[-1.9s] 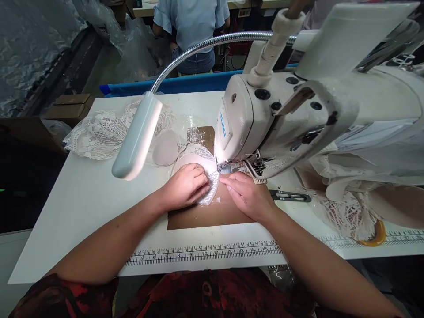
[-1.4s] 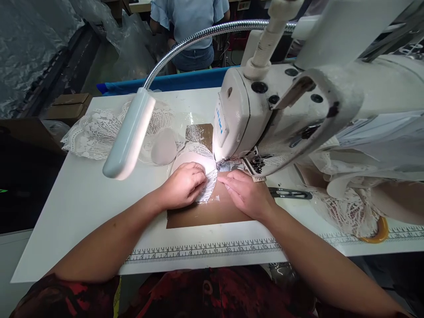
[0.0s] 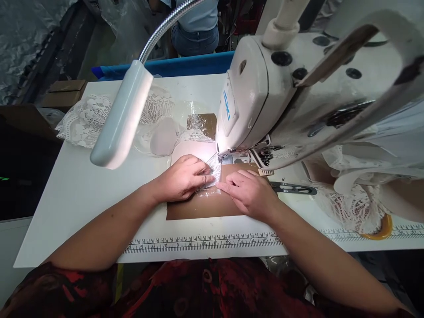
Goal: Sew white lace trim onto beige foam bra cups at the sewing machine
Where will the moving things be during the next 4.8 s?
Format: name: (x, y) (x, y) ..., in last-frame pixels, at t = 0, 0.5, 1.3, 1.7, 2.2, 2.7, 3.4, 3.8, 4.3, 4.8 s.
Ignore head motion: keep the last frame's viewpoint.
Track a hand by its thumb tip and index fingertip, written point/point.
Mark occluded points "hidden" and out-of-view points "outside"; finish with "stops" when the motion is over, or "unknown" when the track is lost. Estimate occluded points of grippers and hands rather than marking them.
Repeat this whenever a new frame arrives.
beige foam bra cup with white lace: (197, 158) (196, 158) (196, 158) (197, 156) (197, 151) (193, 147) (191, 145) (205, 174) (202, 173) (200, 171)
left hand: (203, 182)/(215, 181) (205, 184)/(216, 184) (212, 180)/(220, 171) (212, 178)/(219, 169) (209, 176)/(220, 168) (206, 168)/(218, 161) (210, 172)/(211, 156) (213, 191)/(208, 179) (217, 201)/(217, 188) (221, 190)/(220, 187)
right hand: (233, 189)/(216, 185) (234, 190)/(218, 187) (230, 189)/(219, 187) (231, 188)/(220, 186) (235, 179)/(221, 173) (237, 177)/(220, 167) (235, 176)/(220, 167) (238, 175)/(226, 168) (235, 183)/(225, 180) (227, 188)/(224, 187)

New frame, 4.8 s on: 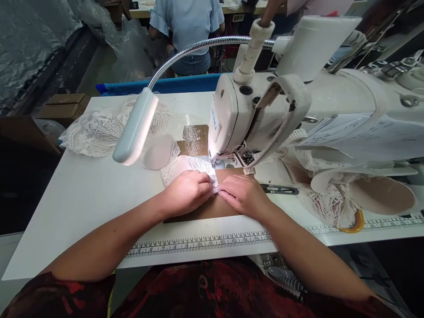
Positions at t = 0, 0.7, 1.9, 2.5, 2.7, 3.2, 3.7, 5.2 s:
beige foam bra cup with white lace: (195, 175) (195, 170) (188, 160) (186, 155) (183, 154) (168, 161) (195, 205) (197, 193)
black thread snips: (280, 189) (280, 189) (280, 189) (280, 189) (280, 189) (274, 189) (269, 189) (225, 186)
left hand: (215, 191)/(214, 189) (211, 188)/(215, 178) (204, 181)/(213, 177) (200, 175)/(210, 168) (200, 173)/(209, 165) (189, 174)/(194, 174) (196, 200)/(200, 186) (201, 173)/(205, 164)
right hand: (221, 190)/(218, 190) (223, 188)/(218, 188) (224, 184)/(214, 177) (224, 181)/(212, 172) (224, 181)/(213, 172) (257, 193)/(243, 180) (283, 196)/(268, 186) (226, 187)/(223, 191)

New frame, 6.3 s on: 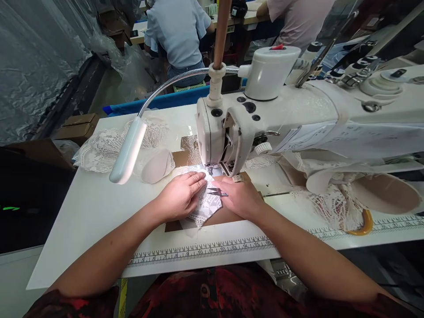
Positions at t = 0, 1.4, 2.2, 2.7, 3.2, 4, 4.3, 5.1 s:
beige foam bra cup with white lace: (199, 196) (192, 178) (196, 217) (194, 224) (192, 220) (201, 223) (206, 226) (205, 228)
left hand: (197, 195)/(208, 181) (196, 184)/(208, 177) (199, 222)/(203, 205) (206, 204)/(206, 201) (203, 197)/(206, 194) (191, 209)/(200, 199) (199, 205)/(206, 186) (205, 203)/(207, 205)
right hand: (223, 191)/(213, 185) (221, 192)/(211, 183) (212, 194)/(205, 183) (211, 199)/(203, 186) (215, 196)/(207, 187) (215, 203)/(214, 205) (207, 202)/(210, 201) (214, 200)/(209, 194)

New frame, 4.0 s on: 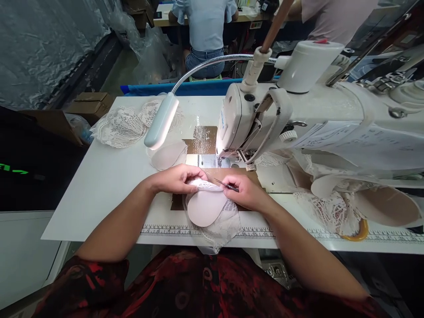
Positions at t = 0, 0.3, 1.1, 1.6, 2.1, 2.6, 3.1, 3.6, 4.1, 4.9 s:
beige foam bra cup with white lace: (207, 206) (212, 209) (212, 210) (212, 214) (213, 215) (213, 216) (213, 214) (246, 228) (243, 225) (243, 225)
beige foam bra cup with white lace: (168, 155) (168, 155) (168, 155) (168, 155) (168, 155) (168, 155) (168, 155) (184, 186) (191, 203) (195, 205)
black thread snips: (227, 185) (223, 181) (225, 181) (224, 189) (223, 187) (222, 187) (228, 191) (232, 189) (215, 177) (218, 182)
left hand: (200, 191)/(209, 184) (208, 188)/(216, 173) (215, 187)/(215, 190) (217, 192)/(214, 197) (218, 191)/(214, 198) (218, 192)/(214, 199) (200, 181)/(197, 178) (195, 171)/(192, 172) (202, 184)/(203, 173) (209, 186)/(205, 189)
right hand: (222, 190)/(220, 192) (215, 187)/(217, 188) (224, 186)/(218, 181) (217, 191)/(214, 190) (218, 190)/(215, 190) (218, 189)/(215, 190) (220, 194)/(212, 184) (226, 194)/(223, 194) (206, 182)/(208, 187) (210, 184)/(207, 182)

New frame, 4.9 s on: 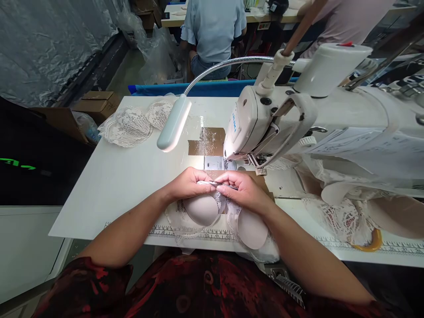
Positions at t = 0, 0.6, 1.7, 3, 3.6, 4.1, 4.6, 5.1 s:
beige foam bra cup with white lace: (202, 208) (201, 206) (202, 212) (201, 213) (201, 209) (203, 211) (199, 216) (203, 221)
black thread snips: (225, 185) (224, 191) (228, 173) (217, 185) (222, 182) (222, 183) (252, 185) (241, 199)
left hand: (217, 189)/(212, 191) (196, 193)/(198, 188) (215, 190)/(213, 191) (214, 189)/(209, 192) (210, 187)/(208, 189) (213, 189)/(209, 193) (210, 192)/(211, 191) (215, 193)/(219, 194)
right hand: (218, 187)/(214, 184) (217, 190)/(221, 196) (220, 173)/(223, 182) (212, 190)/(211, 183) (221, 185)/(218, 182) (216, 185)/(216, 186) (240, 195)/(240, 187) (236, 200)/(230, 207)

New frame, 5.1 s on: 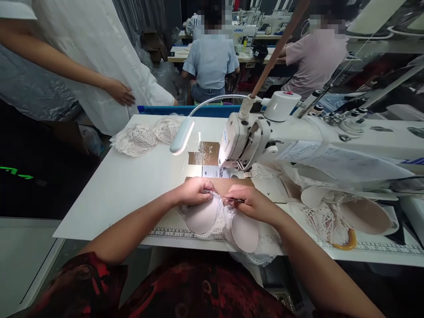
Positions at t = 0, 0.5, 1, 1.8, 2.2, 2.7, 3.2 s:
beige foam bra cup with white lace: (202, 215) (204, 197) (211, 201) (209, 191) (209, 192) (208, 187) (206, 182)
black thread snips: (234, 200) (225, 195) (227, 192) (225, 193) (224, 195) (226, 194) (226, 191)
left hand: (212, 196)/(215, 198) (204, 172)/(207, 172) (212, 194)/(215, 190) (208, 187)/(221, 180) (218, 188)/(220, 178) (216, 189)/(220, 176) (214, 183)/(220, 171)
right hand: (229, 201)/(225, 207) (228, 196)/(216, 194) (231, 195)/(226, 197) (231, 196)/(227, 194) (229, 194)/(223, 191) (228, 194)/(222, 189) (228, 192)/(221, 186)

